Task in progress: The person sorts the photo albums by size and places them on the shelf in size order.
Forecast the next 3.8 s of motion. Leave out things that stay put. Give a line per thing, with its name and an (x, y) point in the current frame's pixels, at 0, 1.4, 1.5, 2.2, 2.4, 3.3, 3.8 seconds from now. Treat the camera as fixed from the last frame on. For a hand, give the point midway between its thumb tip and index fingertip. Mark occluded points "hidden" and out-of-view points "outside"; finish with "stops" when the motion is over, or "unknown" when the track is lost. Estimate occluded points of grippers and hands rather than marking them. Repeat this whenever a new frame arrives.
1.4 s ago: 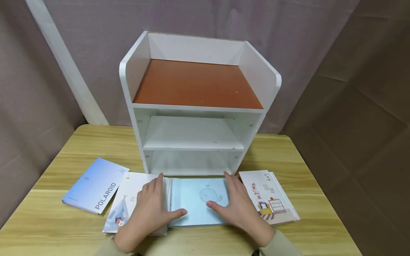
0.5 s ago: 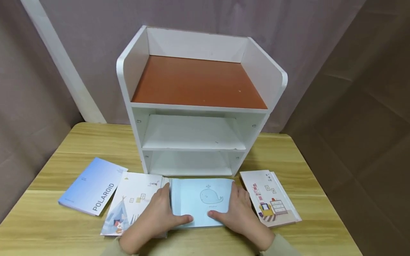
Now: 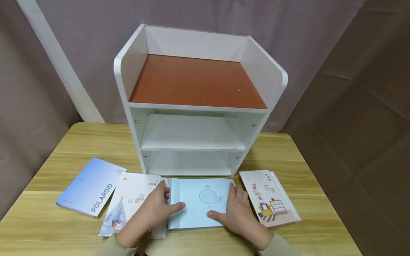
light blue whale photo album: (199, 203) (196, 195) (195, 194) (196, 186) (196, 178) (191, 146) (193, 138)
left hand: (183, 192) (178, 186) (177, 185) (170, 180) (167, 174) (157, 142) (154, 136)
right hand: (227, 196) (230, 186) (231, 186) (232, 185) (235, 178) (238, 159) (242, 154)

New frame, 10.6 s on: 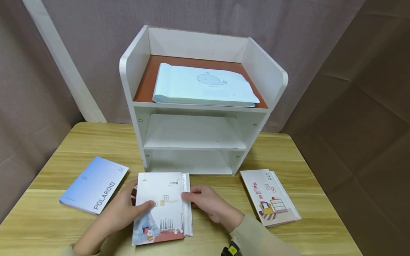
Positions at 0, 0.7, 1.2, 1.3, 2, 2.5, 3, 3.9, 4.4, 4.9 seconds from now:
white photo album with tent illustration: (163, 207) (178, 201) (187, 178) (189, 175) (185, 173) (179, 160) (176, 152) (173, 145) (173, 141) (172, 137)
left hand: (157, 189) (167, 190) (181, 191) (183, 189) (180, 186) (175, 176) (170, 168) (170, 163) (170, 162) (167, 158)
right hand: (190, 193) (199, 184) (212, 169) (214, 167) (212, 164) (205, 174) (202, 177) (202, 165) (201, 163) (200, 159)

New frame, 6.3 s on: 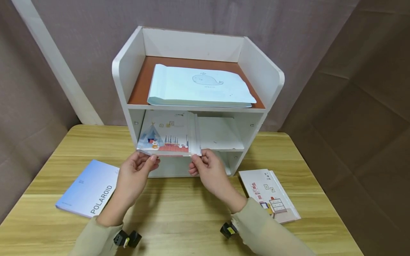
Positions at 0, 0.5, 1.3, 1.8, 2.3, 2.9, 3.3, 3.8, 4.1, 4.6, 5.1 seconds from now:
white photo album with furniture illustration: (269, 196) (269, 196) (269, 196) (269, 196) (269, 196) (266, 197) (259, 199) (254, 204) (248, 207) (234, 197) (225, 183)
left hand: (163, 154) (154, 170) (184, 185) (218, 192) (253, 201) (258, 204) (253, 206) (246, 211) (239, 214) (225, 203) (220, 194)
right hand: (200, 157) (185, 175) (219, 184) (252, 178) (276, 178) (278, 181) (273, 185) (268, 186) (263, 182) (255, 175) (253, 164)

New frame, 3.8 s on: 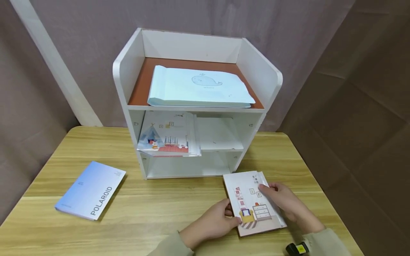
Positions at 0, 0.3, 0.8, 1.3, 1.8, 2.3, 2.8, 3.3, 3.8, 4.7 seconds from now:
white photo album with furniture illustration: (254, 203) (248, 205) (236, 194) (229, 180) (225, 175) (218, 174) (215, 166) (214, 151) (219, 143) (219, 143)
left hand: (246, 211) (239, 213) (225, 202) (220, 194) (220, 189) (218, 184) (215, 180) (216, 170) (218, 163) (218, 165)
right hand: (267, 185) (263, 181) (255, 174) (253, 164) (248, 158) (243, 156) (238, 161) (238, 165) (244, 158) (241, 162)

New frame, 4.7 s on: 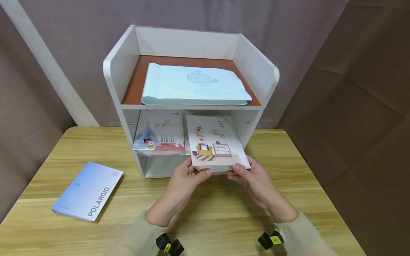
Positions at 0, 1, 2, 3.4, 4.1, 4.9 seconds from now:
white photo album with furniture illustration: (216, 142) (214, 133) stops
blue Polaroid photo album: (88, 191) (88, 191) (88, 191) (88, 191) (90, 191) (104, 196)
left hand: (215, 163) (213, 153) (203, 167) (113, 176) (99, 182) (109, 187)
right hand: (239, 161) (237, 150) (229, 161) (162, 187) (137, 188) (131, 192)

